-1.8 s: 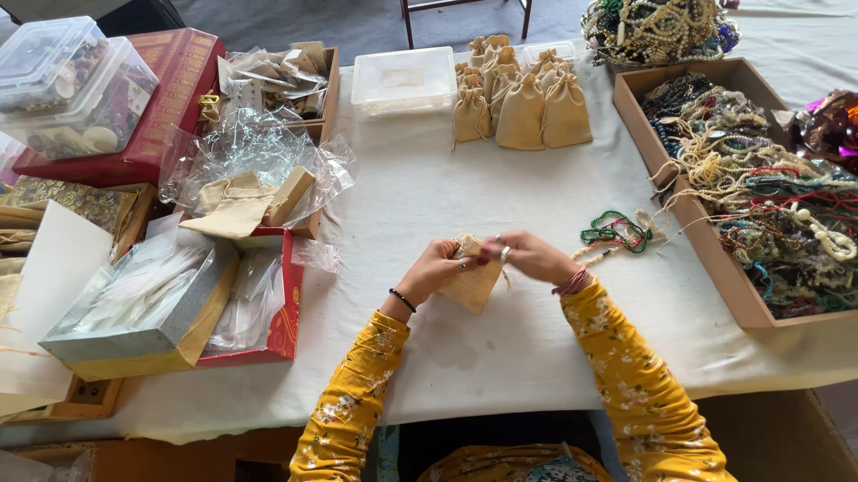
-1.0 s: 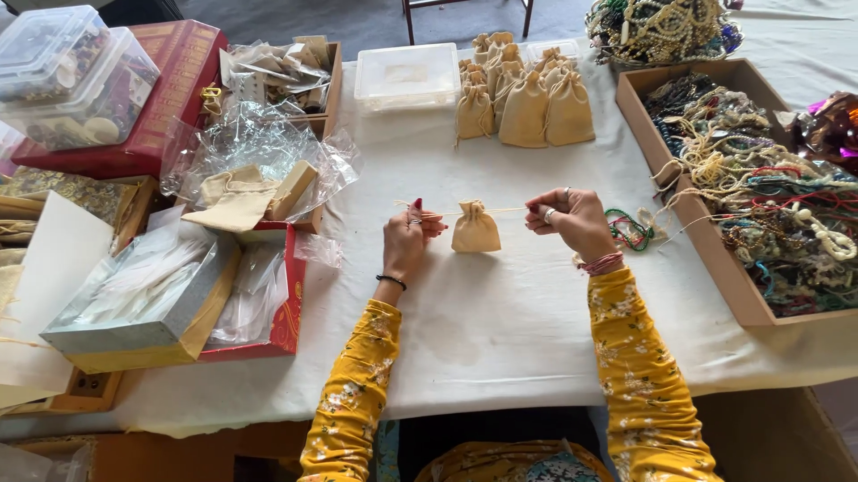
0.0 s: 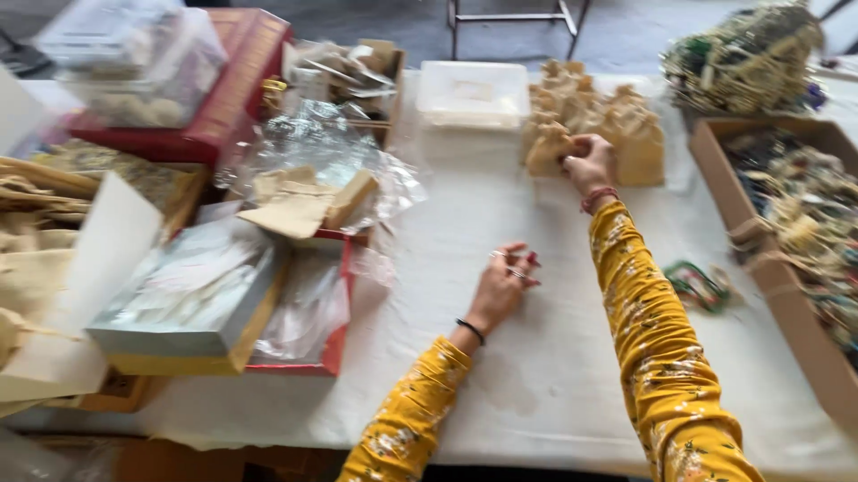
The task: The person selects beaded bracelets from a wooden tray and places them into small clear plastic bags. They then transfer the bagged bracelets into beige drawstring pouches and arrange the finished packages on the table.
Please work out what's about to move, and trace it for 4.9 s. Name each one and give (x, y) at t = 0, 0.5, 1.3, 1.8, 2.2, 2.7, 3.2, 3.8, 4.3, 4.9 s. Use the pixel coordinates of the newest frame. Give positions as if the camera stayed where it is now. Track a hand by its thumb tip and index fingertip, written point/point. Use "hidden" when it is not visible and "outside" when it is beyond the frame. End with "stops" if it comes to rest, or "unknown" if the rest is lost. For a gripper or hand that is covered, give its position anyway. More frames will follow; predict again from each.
blue beaded strand with silver ornaments: hidden hidden hidden (857, 335) outside outside outside (653, 273) (564, 246) (531, 276)
orange beaded strand: hidden hidden hidden hidden hidden hidden hidden hidden (817, 277) (730, 290)
left hand: (527, 257)/(525, 245) (534, 259)/(532, 248) (526, 255)/(521, 245) (529, 253)/(525, 245) (532, 253)/(526, 244) (533, 254)/(527, 243) (531, 253)/(531, 243) (538, 264)/(548, 261) (480, 223)/(487, 229) (489, 236)/(490, 237)
right hand: (564, 156)/(566, 139) (584, 173)/(592, 148) outside outside/(850, 319) outside outside outside (544, 264)/(552, 255) (575, 253)/(572, 248) (570, 260)/(573, 258)

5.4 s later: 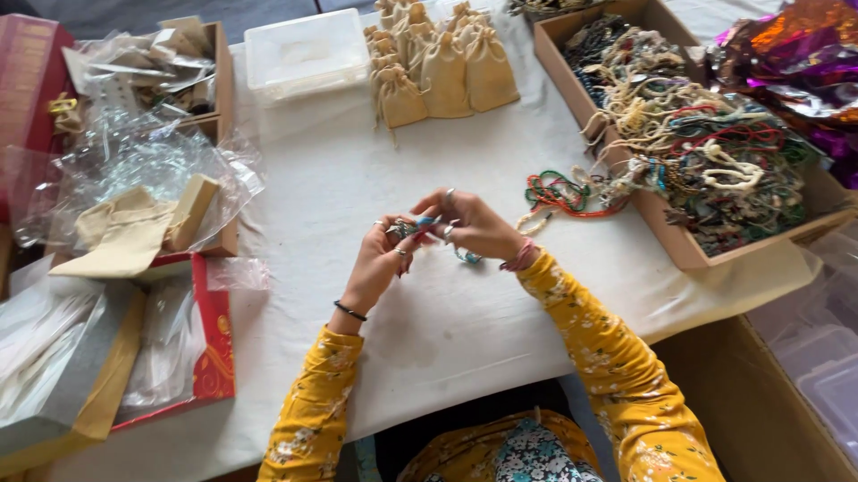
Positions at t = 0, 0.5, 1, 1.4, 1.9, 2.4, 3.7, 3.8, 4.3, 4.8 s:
blue beaded strand with silver ornaments: (432, 230) (399, 232) (410, 224) (408, 224) (402, 233) (425, 242) (426, 245) (425, 245) (429, 250) (427, 257)
left hand: (410, 234)/(411, 223) (376, 212)/(376, 208) (367, 216)/(363, 214) (376, 228)/(371, 226) (444, 286)/(424, 279) (419, 240)/(419, 232) (421, 239)/(417, 237) (423, 242)/(416, 239) (426, 239)/(418, 215) (415, 230)/(412, 217)
right hand: (428, 230)/(417, 214) (449, 223)/(445, 223) (483, 197)/(483, 190) (479, 233)/(470, 221) (419, 231)/(413, 216) (432, 222)/(426, 222) (434, 220)/(425, 219) (433, 222)/(425, 220) (435, 224)/(427, 221) (429, 228)/(415, 226)

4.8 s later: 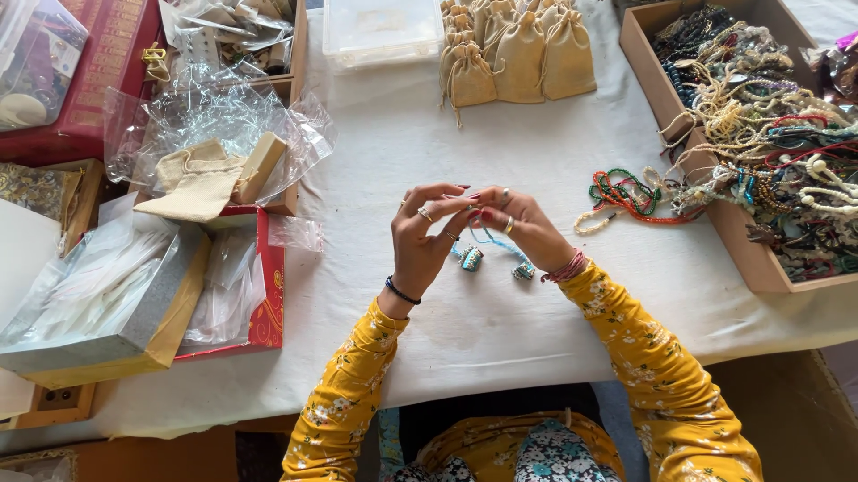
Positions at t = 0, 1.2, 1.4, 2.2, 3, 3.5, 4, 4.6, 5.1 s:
blue beaded strand with silver ornaments: (480, 240) (436, 223) (451, 221) (481, 237) (481, 232) (469, 226) stops
left hand: (472, 211)/(472, 198) (370, 179)/(375, 173) (401, 183)/(405, 175) (468, 227)/(471, 214) (473, 238)/(468, 227) (452, 214)/(440, 203) (86, 274)/(68, 257) (34, 246)/(25, 247) (41, 238)/outside
right hand: (485, 211)/(470, 207) (477, 236)/(441, 236) (484, 216)/(446, 222) (491, 208)/(461, 213) (489, 228)/(477, 222) (481, 213)/(455, 216) (477, 205)/(454, 215) stops

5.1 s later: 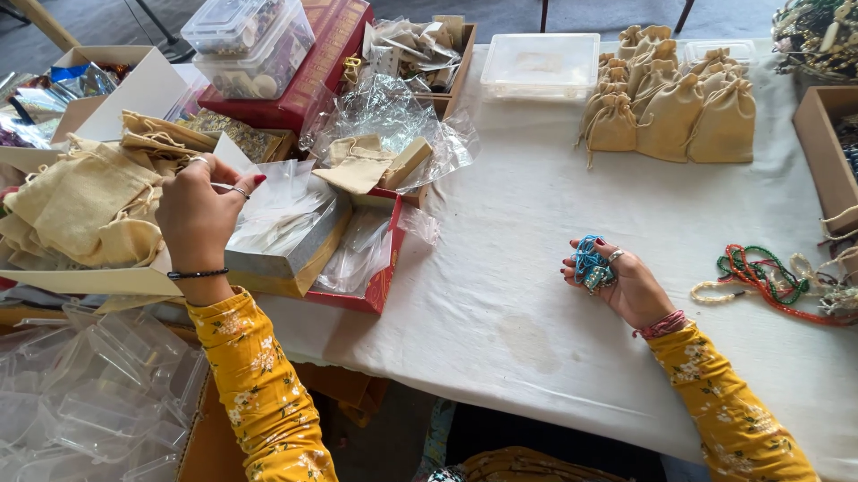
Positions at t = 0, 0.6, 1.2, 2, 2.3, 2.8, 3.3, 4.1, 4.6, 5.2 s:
blue beaded strand with silver ornaments: (591, 262) (591, 263) (591, 261) (597, 259) (627, 247) (621, 246) (616, 254) (612, 256) (609, 253) (635, 245)
small clear plastic bag: (272, 195) (271, 202) (306, 208) (541, 219) (597, 248) (597, 255) (593, 253) (587, 257) (580, 255) (592, 206)
left hand: (263, 178)/(232, 186) (251, 187)/(236, 172) (300, 196)/(298, 195) (553, 224)/(531, 227) (615, 228)/(594, 230) (603, 245)/(587, 245) (601, 242)/(591, 254) (283, 187)/(276, 191) (450, 186)/(443, 188) (583, 212)/(570, 214)
right hand: (600, 243)/(572, 244) (599, 242)/(573, 244) (601, 243)/(573, 246) (609, 237)/(580, 242) (610, 243)/(614, 240) (607, 246)/(606, 242) (602, 254)/(601, 250) (603, 253)/(592, 250) (599, 253)/(590, 247) (641, 224)/(626, 223)

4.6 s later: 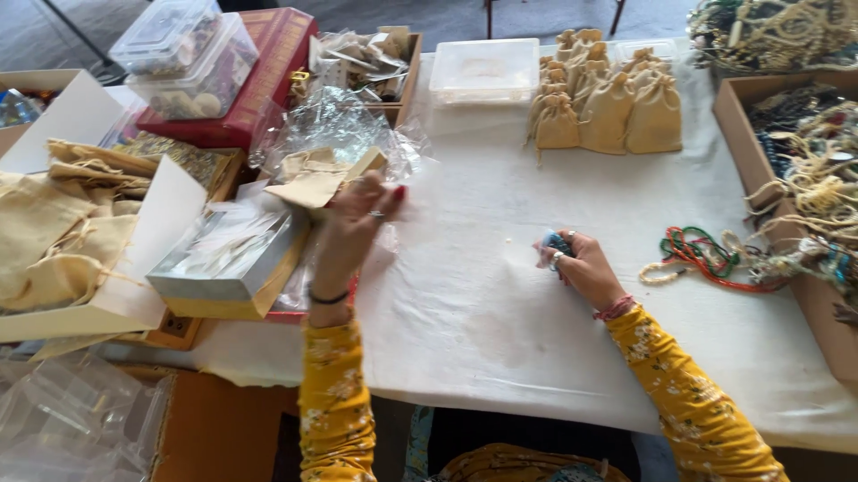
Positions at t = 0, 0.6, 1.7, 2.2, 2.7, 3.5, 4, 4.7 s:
blue beaded strand with silver ornaments: (556, 249) (578, 239) (587, 230) (578, 241) (587, 232) (580, 239) (577, 236) (558, 232)
small clear plastic bag: (531, 253) (537, 206) (553, 226) (545, 251) (547, 237) (562, 257) (553, 252) (543, 250)
small clear plastic bag: hidden (524, 224) hidden (460, 248) stops
left hand: (398, 196)/(392, 199) (529, 212)/(518, 215) (525, 220)/(501, 222) (553, 235)/(533, 225) (538, 224)/(530, 231) (560, 267)/(578, 231) (571, 271)/(560, 228) (564, 263)/(538, 212)
right hand: (548, 250)/(539, 245) (582, 219)/(569, 219) (569, 227)/(563, 226) (554, 241)/(557, 241) (557, 225)/(569, 233) (558, 247)/(556, 244) (557, 239)/(556, 239) (565, 247)/(550, 222)

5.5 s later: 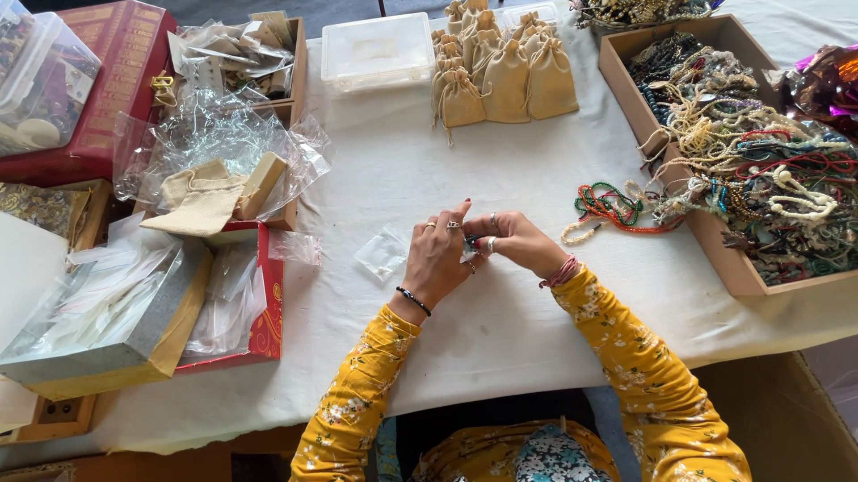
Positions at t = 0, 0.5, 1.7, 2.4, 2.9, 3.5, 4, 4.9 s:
blue beaded strand with silver ornaments: (472, 244) (476, 237) (483, 239) (476, 242) (465, 235) (465, 237) (453, 240) (466, 250)
small clear plastic bag: (469, 253) (471, 248) (474, 247) (469, 244) (464, 232) (463, 233) (454, 234) (468, 234)
left hand: (481, 256)/(467, 202) (476, 269)/(467, 198) (475, 236)/(481, 239) (462, 221)/(478, 226) (447, 207)/(466, 195) (450, 209)/(469, 200) (440, 208)/(459, 197) (462, 226)/(473, 220)
right hand: (480, 245)/(461, 231) (477, 240)/(464, 224) (499, 208)/(489, 204) (494, 233)/(482, 217) (492, 218)/(485, 190) (473, 252)/(463, 222) (471, 253)/(461, 235) (481, 238)/(470, 232)

